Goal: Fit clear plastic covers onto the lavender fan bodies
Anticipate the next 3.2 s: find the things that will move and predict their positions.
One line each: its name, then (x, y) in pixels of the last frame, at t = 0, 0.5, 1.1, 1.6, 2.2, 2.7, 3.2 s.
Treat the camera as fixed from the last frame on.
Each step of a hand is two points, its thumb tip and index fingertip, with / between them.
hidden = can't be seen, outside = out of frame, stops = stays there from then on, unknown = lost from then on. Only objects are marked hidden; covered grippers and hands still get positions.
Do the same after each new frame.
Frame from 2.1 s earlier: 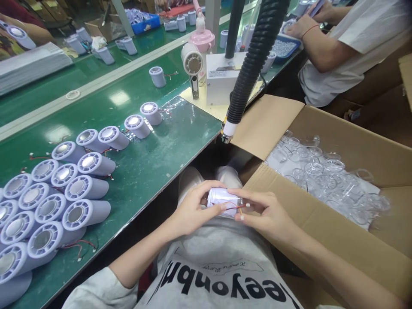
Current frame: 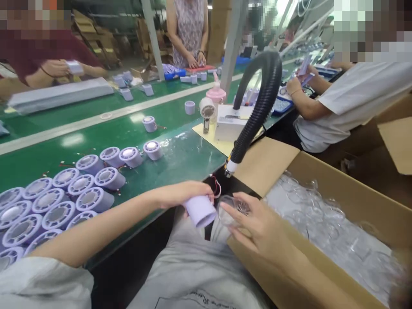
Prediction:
lavender fan body: (200, 210) (211, 219) (216, 224) (217, 230) (218, 232) (219, 235) (216, 229)
clear plastic cover: (233, 209) (228, 224) (231, 228) (232, 231) (233, 234) (235, 237) (231, 231)
left hand: (211, 188)/(211, 200) (220, 243)/(219, 208) (214, 247)/(219, 206) (213, 257)/(221, 210) (212, 260)/(221, 212) (213, 263)/(222, 214) (213, 247)/(218, 211)
right hand: (237, 222)/(223, 203) (226, 217)/(230, 234) (227, 244)/(223, 220) (230, 243)/(225, 218) (231, 226)/(226, 221) (231, 214)/(225, 235) (229, 253)/(224, 214)

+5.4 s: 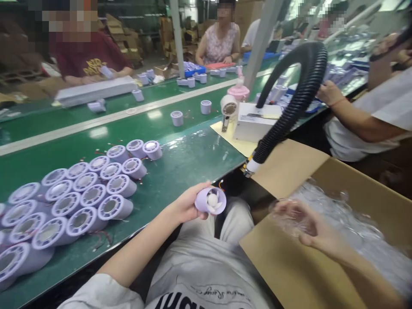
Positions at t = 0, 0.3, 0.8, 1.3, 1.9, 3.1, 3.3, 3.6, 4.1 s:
lavender fan body: (210, 200) (221, 225) (226, 221) (231, 224) (235, 225) (238, 231) (239, 231) (238, 231) (237, 226)
clear plastic cover: (288, 216) (243, 217) (245, 228) (246, 229) (249, 231) (253, 236) (254, 236) (254, 235) (252, 232)
left hand: (213, 183)/(220, 195) (231, 209)/(233, 218) (235, 224)/(233, 214) (233, 246)/(240, 214) (231, 244)/(237, 206) (229, 256)/(242, 213) (229, 254)/(241, 212) (231, 254)/(243, 216) (232, 242)/(238, 209)
right hand: (303, 229)/(284, 213) (238, 232)/(230, 215) (233, 241)/(238, 235) (242, 211)/(246, 230) (244, 246)/(241, 218) (252, 222)/(244, 227) (253, 217)/(244, 230) (248, 214)/(237, 235) (247, 247)/(241, 231)

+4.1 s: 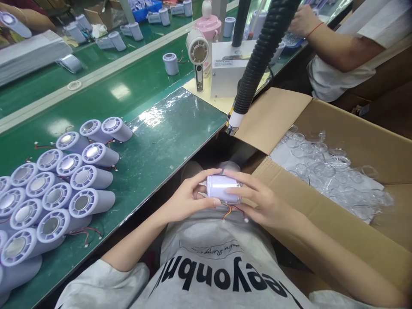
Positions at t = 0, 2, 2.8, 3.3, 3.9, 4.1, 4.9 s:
lavender fan body: (222, 188) (158, 67) stops
lavender fan body: (117, 128) (173, 164) (208, 188) (217, 186) (219, 189) (220, 190) (233, 144)
clear plastic cover: hidden (254, 186) (228, 178) (235, 185) (236, 190) (237, 191) (243, 149)
left hand: (220, 204)/(223, 171) (165, 141)/(177, 152) (211, 170)/(213, 179) (223, 205)/(222, 170) (221, 207)/(223, 168) (221, 214)/(224, 170) (234, 144)/(230, 132)
right hand: (235, 204)/(227, 192) (249, 190)/(234, 180) (237, 190)/(220, 176) (234, 175)/(237, 189) (233, 203)/(227, 181) (234, 204)/(229, 181) (242, 149)/(239, 141)

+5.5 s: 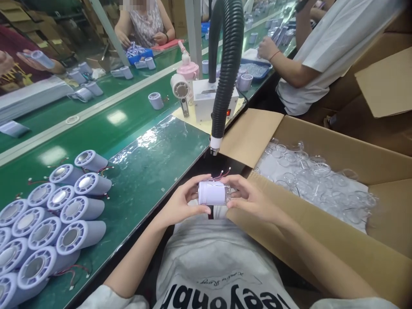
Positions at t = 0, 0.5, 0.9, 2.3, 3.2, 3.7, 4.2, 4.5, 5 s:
lavender fan body: (212, 193) (213, 208) (215, 212) (213, 162) (209, 168) (213, 200) (214, 207) stops
clear plastic cover: (227, 194) (228, 209) (229, 214) (223, 166) (223, 170) (228, 202) (229, 209) stops
left hand: (211, 213)/(210, 177) (211, 234)/(214, 192) (211, 241)/(214, 195) (218, 163)/(216, 150) (212, 178)/(209, 157) (209, 222)/(211, 182) (211, 235)/(215, 189) stops
right hand: (225, 203)/(221, 185) (227, 211)/(223, 198) (228, 200)/(225, 206) (222, 156)/(211, 161) (218, 163)/(213, 163) (223, 217)/(217, 191) (225, 229)/(219, 199) (226, 229)/(220, 197) (224, 207)/(222, 201)

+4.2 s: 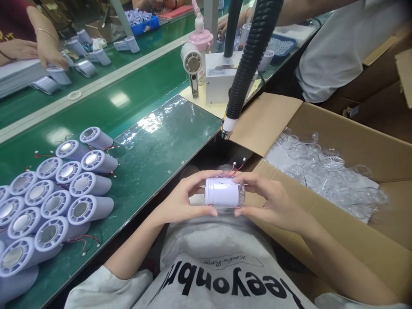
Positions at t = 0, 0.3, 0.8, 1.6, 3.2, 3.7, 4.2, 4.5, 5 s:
lavender fan body: (221, 191) (222, 194) (221, 194) (217, 193) hidden hidden (86, 118) stops
lavender fan body: (97, 138) (97, 138) (97, 138) (97, 138) hidden hidden (175, 177) (198, 197) (207, 187)
clear plastic cover: hidden hidden hidden hidden hidden hidden (243, 175) (222, 179) (225, 189)
left hand: (220, 217)/(226, 172) (218, 218)/(224, 174) (217, 218)/(224, 176) (217, 211)/(218, 178) unknown
right hand: (235, 212)/(231, 182) (235, 212)/(231, 181) (235, 191)/(231, 185) (237, 205)/(226, 177) unknown

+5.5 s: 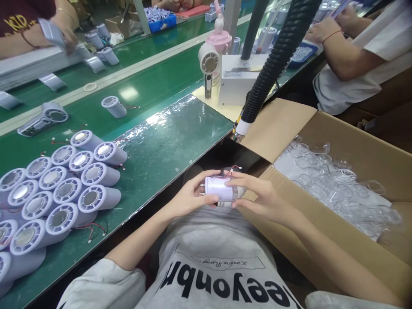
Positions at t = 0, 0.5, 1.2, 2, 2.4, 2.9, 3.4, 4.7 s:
lavender fan body: (219, 189) (222, 193) (223, 198) (231, 176) (241, 151) (235, 166) (237, 192) hidden
clear plastic cover: (235, 191) (238, 194) (239, 198) (244, 182) (248, 158) (245, 169) (253, 197) hidden
left hand: (219, 200)/(221, 172) (220, 216)/(226, 177) (219, 222)/(227, 180) (228, 191)/(231, 156) (243, 156)/(242, 140) (233, 181)/(237, 152) (231, 210)/(234, 174) unknown
right hand: (231, 204)/(224, 184) (235, 206)/(231, 183) (237, 187)/(233, 191) (240, 166)/(227, 179) (245, 147)/(232, 156) (241, 155)/(231, 173) (246, 214)/(242, 189) unknown

